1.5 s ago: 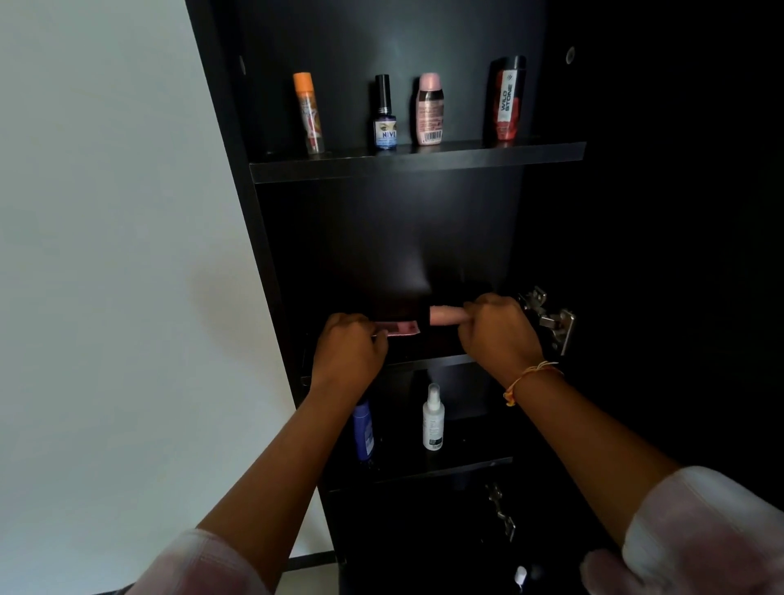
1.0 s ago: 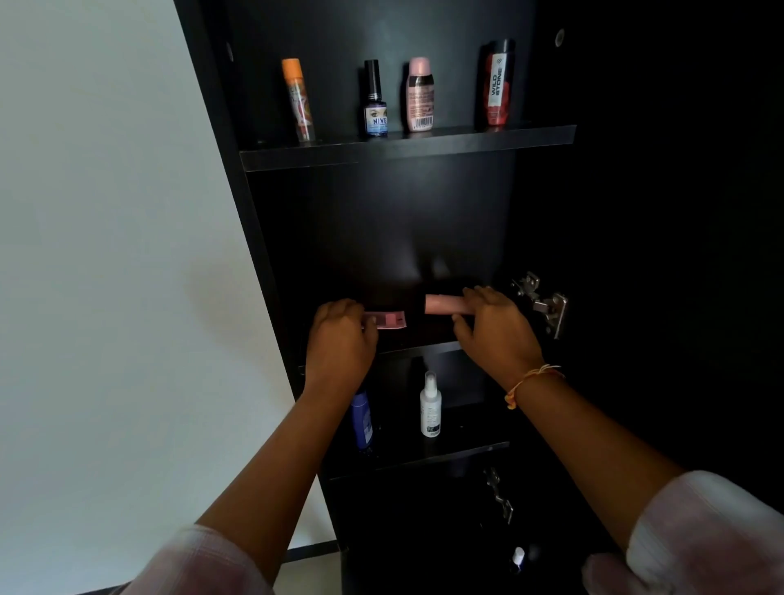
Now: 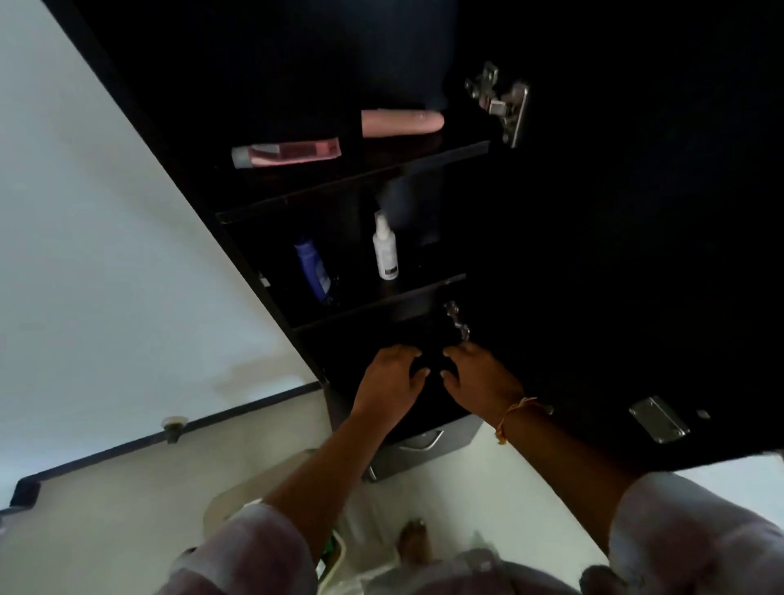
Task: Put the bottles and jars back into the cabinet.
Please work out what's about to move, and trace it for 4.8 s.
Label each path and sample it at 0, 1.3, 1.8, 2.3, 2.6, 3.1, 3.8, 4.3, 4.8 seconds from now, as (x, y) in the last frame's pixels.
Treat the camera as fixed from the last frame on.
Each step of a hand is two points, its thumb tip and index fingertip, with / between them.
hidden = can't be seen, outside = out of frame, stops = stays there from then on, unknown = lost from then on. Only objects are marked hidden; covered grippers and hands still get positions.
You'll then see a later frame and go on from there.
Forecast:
small dark bottle with white cap: hidden hidden (442, 370) (423, 332) (418, 332) (416, 336) stops
black mirrored cabinet door: (649, 233) (649, 233) (649, 233) (649, 233) (649, 233) (649, 233) (649, 233) (649, 233) (644, 257)
left hand: (425, 367)/(419, 352) (425, 405)/(422, 394) (419, 389)/(414, 378) (395, 378)/(390, 366) (386, 380)/(380, 368) (384, 378)/(379, 367) (394, 387)/(392, 392) (423, 440)/(416, 411) (471, 516)/(436, 449)
right hand: (444, 369)/(445, 349) (468, 378)/(470, 382) (441, 365)/(441, 363) (424, 327)/(424, 330) (419, 327)/(417, 325) (414, 334)/(417, 332) (417, 370)/(430, 383) (458, 436)/(464, 438) (544, 494)/(594, 490)

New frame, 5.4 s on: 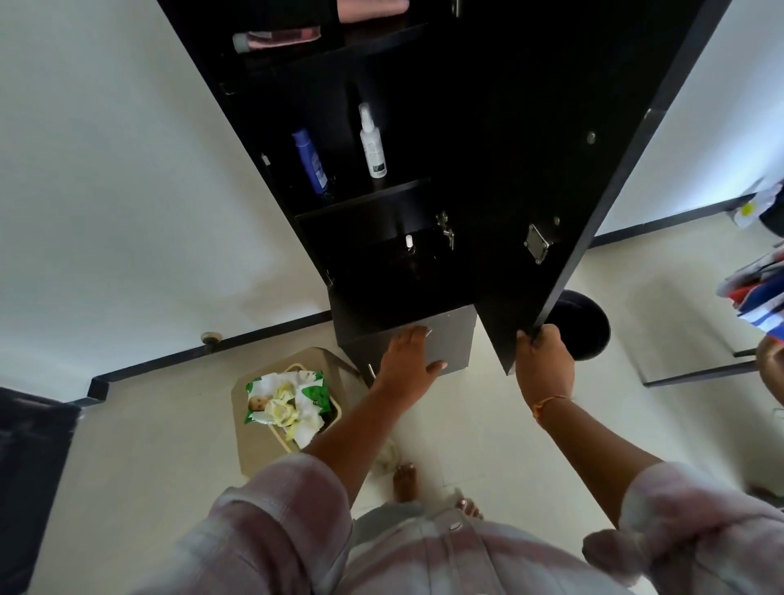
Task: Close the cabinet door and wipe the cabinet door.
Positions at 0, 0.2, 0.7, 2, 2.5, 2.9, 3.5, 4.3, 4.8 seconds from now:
black mirrored cabinet door: (564, 141) (536, 148) (398, 173) (370, 167) (370, 177) (373, 199) stops
pale yellow wipe: (283, 406) (283, 406) (283, 406) (283, 406) (283, 406) (282, 401) (282, 394) (265, 383) (410, 316)
left hand: (446, 361)/(424, 327) (451, 362)/(433, 337) (388, 328)/(383, 339) (293, 297)/(288, 280) (268, 317)/(263, 302) (261, 375)/(263, 371) (277, 400)/(274, 398) (258, 388)/(257, 389) (392, 315)/(388, 310)
right hand: (524, 331)/(529, 343) (492, 339)/(502, 349) (405, 344)/(398, 331) (296, 272)/(309, 236) (288, 268)/(308, 233) (268, 359)/(280, 341) (290, 406)/(292, 383) (287, 388)/(296, 373) (407, 317)/(408, 317)

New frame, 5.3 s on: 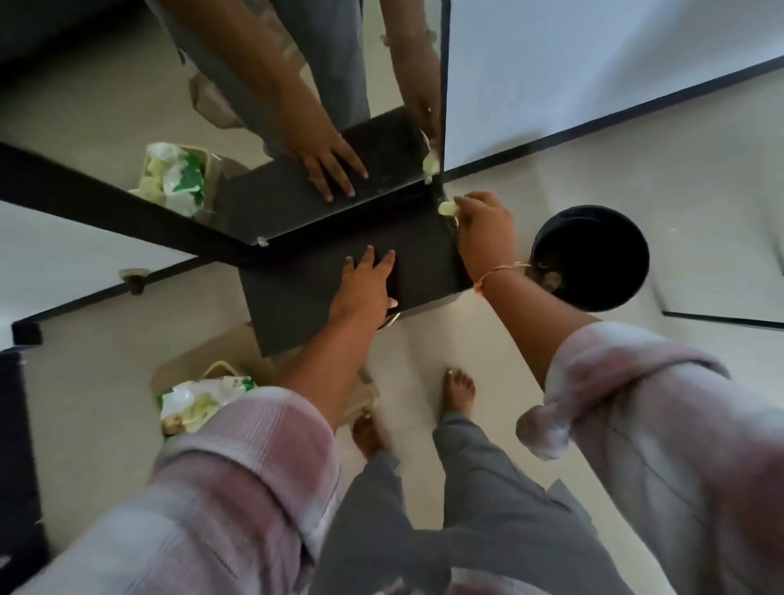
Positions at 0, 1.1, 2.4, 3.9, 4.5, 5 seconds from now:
pale yellow wipe: (450, 209) (433, 208) (433, 290) (369, 221) (403, 217) (433, 213)
left hand: (391, 301)/(388, 248) (389, 302)/(389, 250) (391, 302)/(390, 250) (265, 332)/(251, 297) (274, 339)/(272, 299) (345, 323)/(335, 282)
right hand: (459, 215)/(456, 201) (452, 218)/(439, 208) (461, 297)/(442, 284) (375, 240)/(383, 218) (281, 346)/(272, 322) (445, 236)/(436, 221)

